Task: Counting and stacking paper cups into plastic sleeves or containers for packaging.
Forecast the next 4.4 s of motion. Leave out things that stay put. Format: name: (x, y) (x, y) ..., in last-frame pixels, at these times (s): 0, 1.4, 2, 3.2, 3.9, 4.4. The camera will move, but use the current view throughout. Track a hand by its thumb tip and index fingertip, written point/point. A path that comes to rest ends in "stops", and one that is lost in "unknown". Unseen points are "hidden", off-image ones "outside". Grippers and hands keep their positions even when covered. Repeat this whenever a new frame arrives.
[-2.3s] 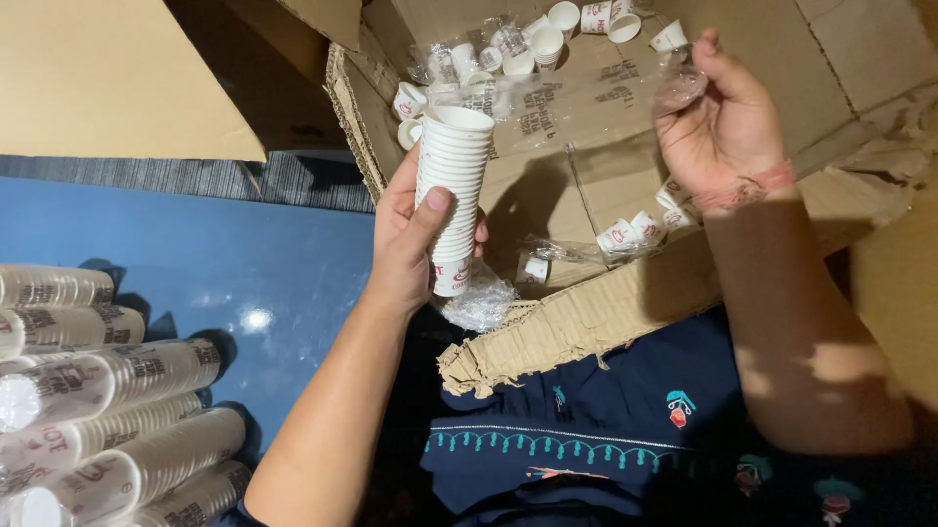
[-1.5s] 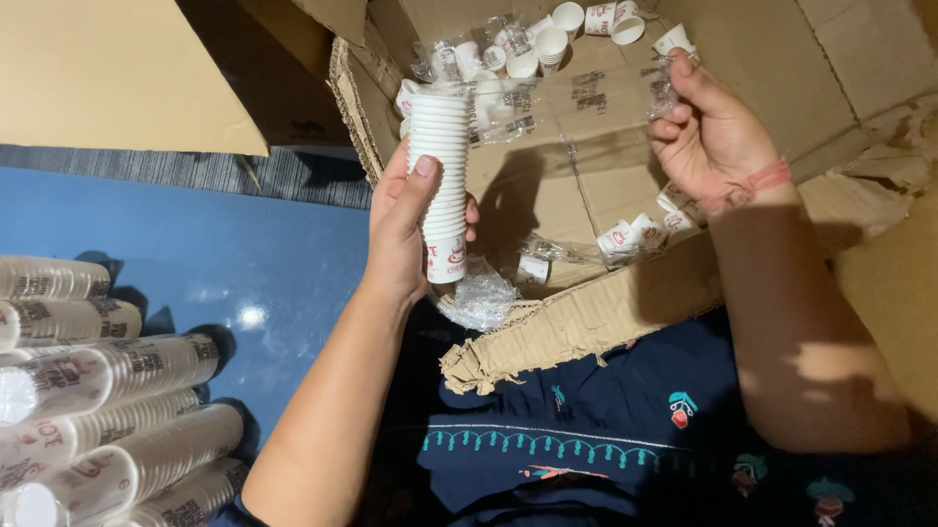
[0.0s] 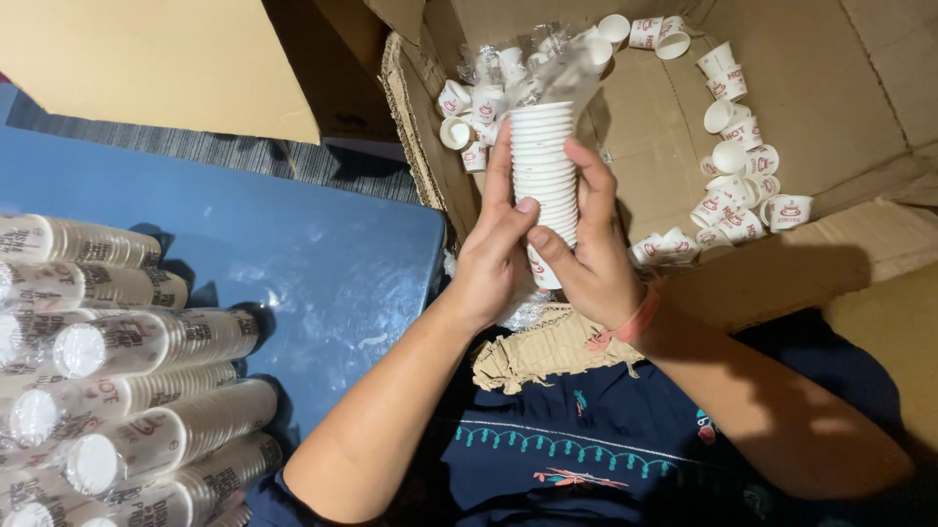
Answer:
tall stack of white paper cups: (545, 190) (499, 239) (510, 245) (542, 268) (594, 180) (599, 166)
clear printed plastic sleeve: (557, 81) (475, 121) (521, 102) (549, 173) (521, 203) (563, 238)
left hand: (534, 203)/(512, 121) (477, 176)/(441, 125) (460, 164)/(457, 119) (469, 152)/(485, 143) (493, 162)/(496, 167) (546, 229)/(547, 184)
right hand: (531, 226)/(573, 141) (528, 283)/(546, 259) (507, 312)/(476, 251) (562, 335)/(527, 272) (570, 248)/(573, 178) (615, 222)/(585, 156)

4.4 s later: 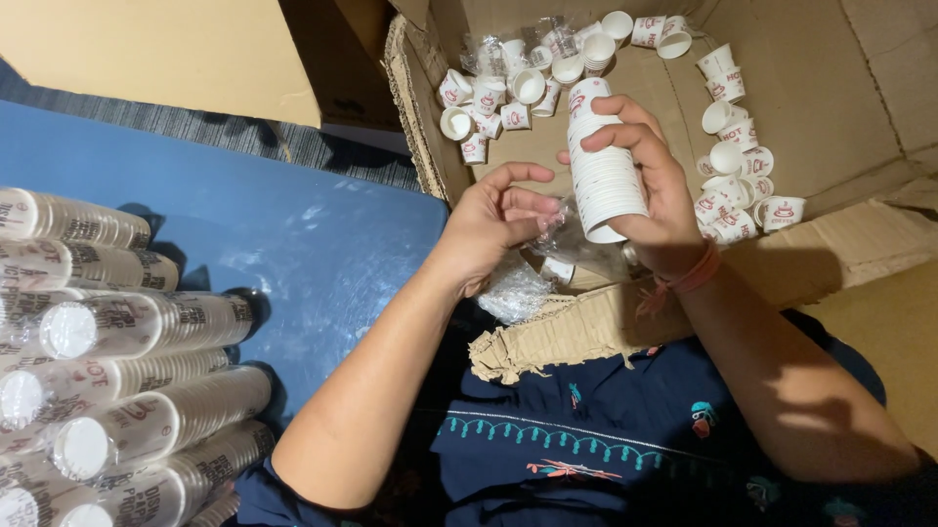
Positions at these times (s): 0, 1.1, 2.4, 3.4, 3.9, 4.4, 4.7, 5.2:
tall stack of white paper cups: (604, 161) (605, 209) (636, 207) (625, 190) (615, 193) (584, 190) (547, 227) (520, 232)
clear printed plastic sleeve: (564, 234) (527, 153) (496, 147) (535, 215) (511, 154) (471, 52) (480, 63) (508, 73)
left hand: (547, 224)/(549, 179) (510, 168)/(502, 147) (524, 169)/(525, 147) (525, 180)/(527, 154) (525, 174)/(524, 159) (523, 165)/(521, 136) (472, 149)/(480, 108) (484, 152)/(512, 114)
right hand: (618, 218)/(591, 151) (707, 195)/(588, 188) (718, 210)/(626, 189) (641, 237)/(610, 164) (626, 231)/(595, 166) (587, 245)/(582, 192) (559, 299)/(536, 262) (541, 291)/(500, 263)

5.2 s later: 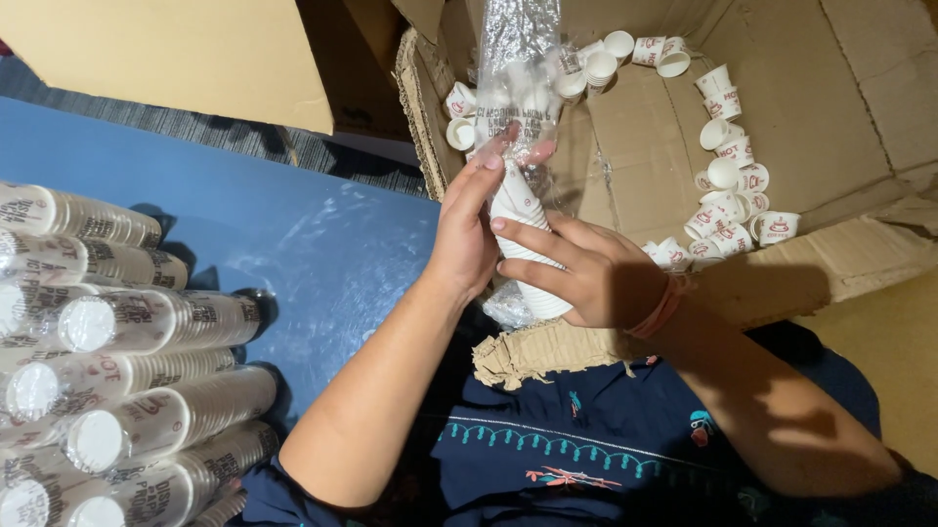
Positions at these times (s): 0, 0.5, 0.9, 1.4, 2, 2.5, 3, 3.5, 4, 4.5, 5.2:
tall stack of white paper cups: (525, 239) (537, 203) (565, 179) (592, 161) (592, 156) (589, 155) (566, 229) (565, 236) (571, 233) (585, 215) (556, 258)
clear printed plastic sleeve: (517, 85) (520, 81) (568, 103) (604, 110) (594, 126) (589, 143) (566, 229) (565, 231) (571, 233) (588, 218) (556, 254)
left hand: (492, 160)/(520, 124) (524, 178)/(543, 140) (572, 216)/(578, 170) (590, 242)/(595, 203) (595, 252)/(594, 222) (582, 230)/(593, 247) (546, 239)/(540, 252) (543, 228)/(540, 236) (542, 205)/(545, 226) (570, 235)/(554, 178) (533, 209)/(556, 216)
right hand: (544, 298)/(505, 269) (534, 250)/(570, 189) (544, 231)/(602, 173) (570, 202)/(629, 165) (576, 217)/(620, 201) (613, 207)/(633, 214) (572, 214)/(578, 203) (591, 240)/(565, 238) (594, 211)/(562, 210) (615, 192)/(598, 176) (568, 229)/(567, 196)

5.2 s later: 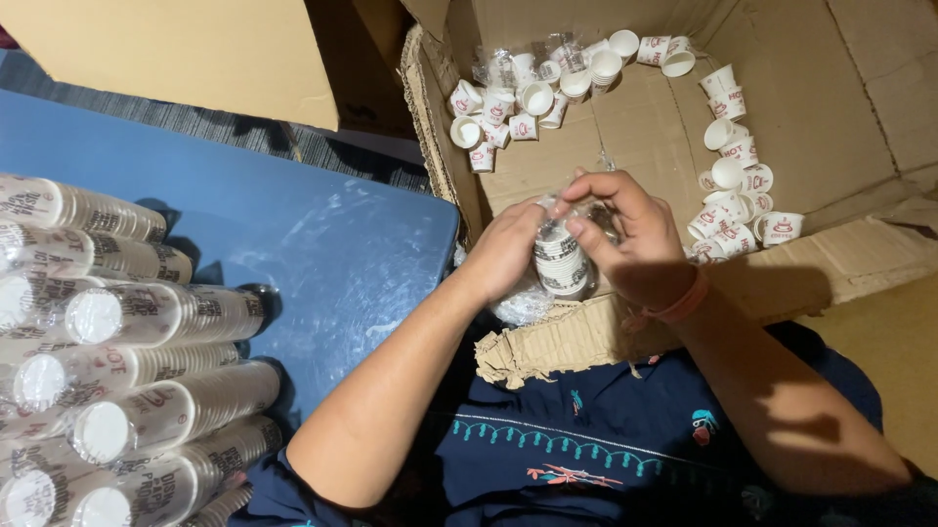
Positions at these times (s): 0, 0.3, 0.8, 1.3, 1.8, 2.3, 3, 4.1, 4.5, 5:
tall stack of white paper cups: (560, 256) (544, 247) (541, 238) (548, 244) (589, 128) (543, 149) (569, 146) hidden hidden hidden
clear printed plastic sleeve: (560, 252) (544, 247) (541, 238) (548, 244) (589, 128) (543, 149) (571, 150) hidden hidden hidden
crumpled clear plastic sleeve: hidden hidden hidden hidden (606, 241) (606, 241) (606, 241) (606, 241) (606, 241) (582, 249)
left hand: (536, 207)/(559, 215) (527, 198)/(549, 217) (514, 176)/(560, 200) (523, 182)/(567, 208) (527, 169)/(501, 136) (574, 190)/(546, 137) (595, 282)/(600, 257) (613, 292)/(601, 261) (576, 306)/(569, 275) (565, 317)/(546, 284)
right hand: (571, 227)/(571, 194) (553, 267)/(538, 206) (546, 274)/(554, 193) (559, 281)/(556, 255) (677, 134)/(643, 124) (596, 203)/(570, 200) (518, 187)/(535, 121) (533, 156)/(521, 107) (690, 231)/(696, 197) (606, 240)/(600, 205)

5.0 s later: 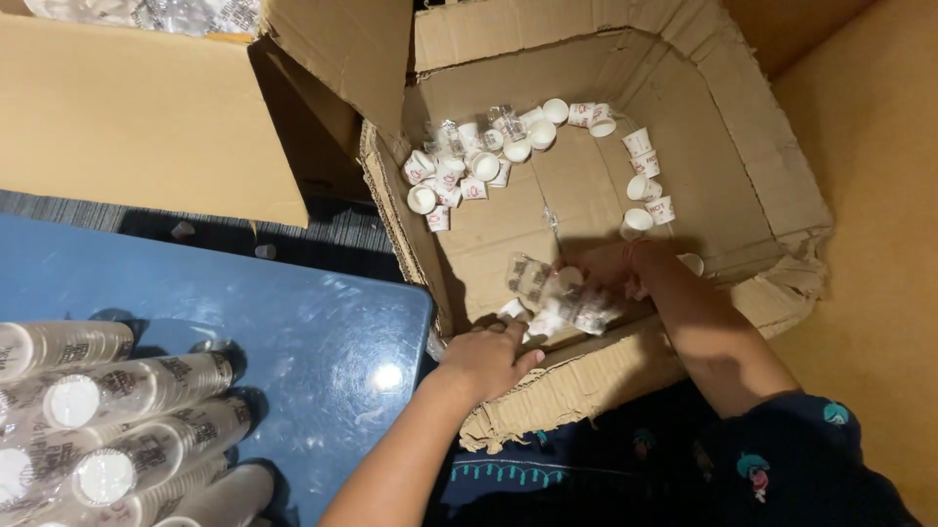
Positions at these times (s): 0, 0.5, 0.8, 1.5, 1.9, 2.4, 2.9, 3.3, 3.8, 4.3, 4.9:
short stack of white paper cups: hidden hidden hidden hidden hidden (474, 211) (474, 224) (492, 219) (483, 216) (500, 214) (499, 218)
crumpled clear plastic sleeve: (554, 293) (502, 273) stops
white paper cup with red print: hidden (602, 315) (540, 295) (540, 295) (540, 295) (540, 295) (540, 295) (540, 295) (540, 295) (540, 295) (514, 199)
left hand: (542, 352)/(520, 318) (537, 352)/(515, 343) (537, 345)/(521, 352) (541, 337)/(529, 320) (526, 306)/(517, 272) (505, 199)/(481, 183) (498, 219)/(453, 198) (518, 222)/(486, 189) (508, 206)/(478, 194) (524, 215)/(493, 172) (519, 213)/(499, 205)
right hand: (569, 268)/(560, 234) (590, 281)/(585, 267) (534, 221)/(532, 184) (623, 155)/(624, 134) (542, 243)/(520, 226) (514, 255)/(503, 238) (505, 238)/(488, 224) (524, 228)/(516, 224) (516, 251)/(522, 248) (515, 213)/(502, 216) (527, 212)/(523, 214)

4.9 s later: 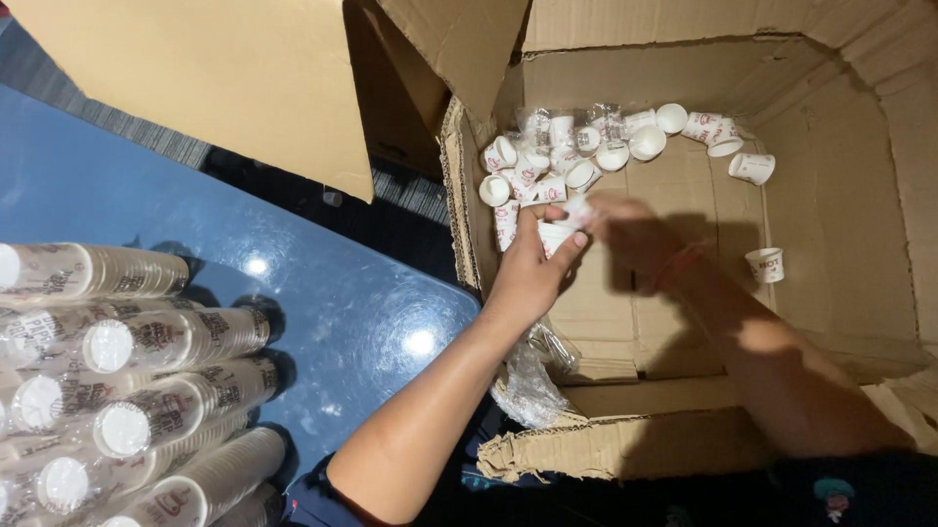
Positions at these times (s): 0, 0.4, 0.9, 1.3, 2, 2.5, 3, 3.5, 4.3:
short stack of white paper cups: (555, 237) (557, 229) (545, 231) (571, 249) (568, 246) (521, 223) (535, 222) (566, 223) (535, 224)
crumpled clear plastic sleeve: (550, 344) (550, 344) (550, 344) (550, 344) (550, 344) (550, 344) (550, 344) (550, 344) (594, 313)
left hand: (581, 239)/(560, 221) (584, 231)/(572, 213) (571, 224)/(553, 210) (593, 269)/(566, 201) (593, 245)/(546, 177) (531, 196)/(527, 196) (561, 205)/(549, 207) (587, 236)/(541, 180) (567, 209)/(548, 210)
right hand: (588, 230)/(583, 229) (595, 214)/(573, 218) (580, 263)/(567, 249) (606, 224)/(588, 244) (593, 241)/(575, 240) (556, 288)/(555, 272) (554, 324)/(533, 303) (601, 214)/(598, 180) (581, 277)/(578, 258)

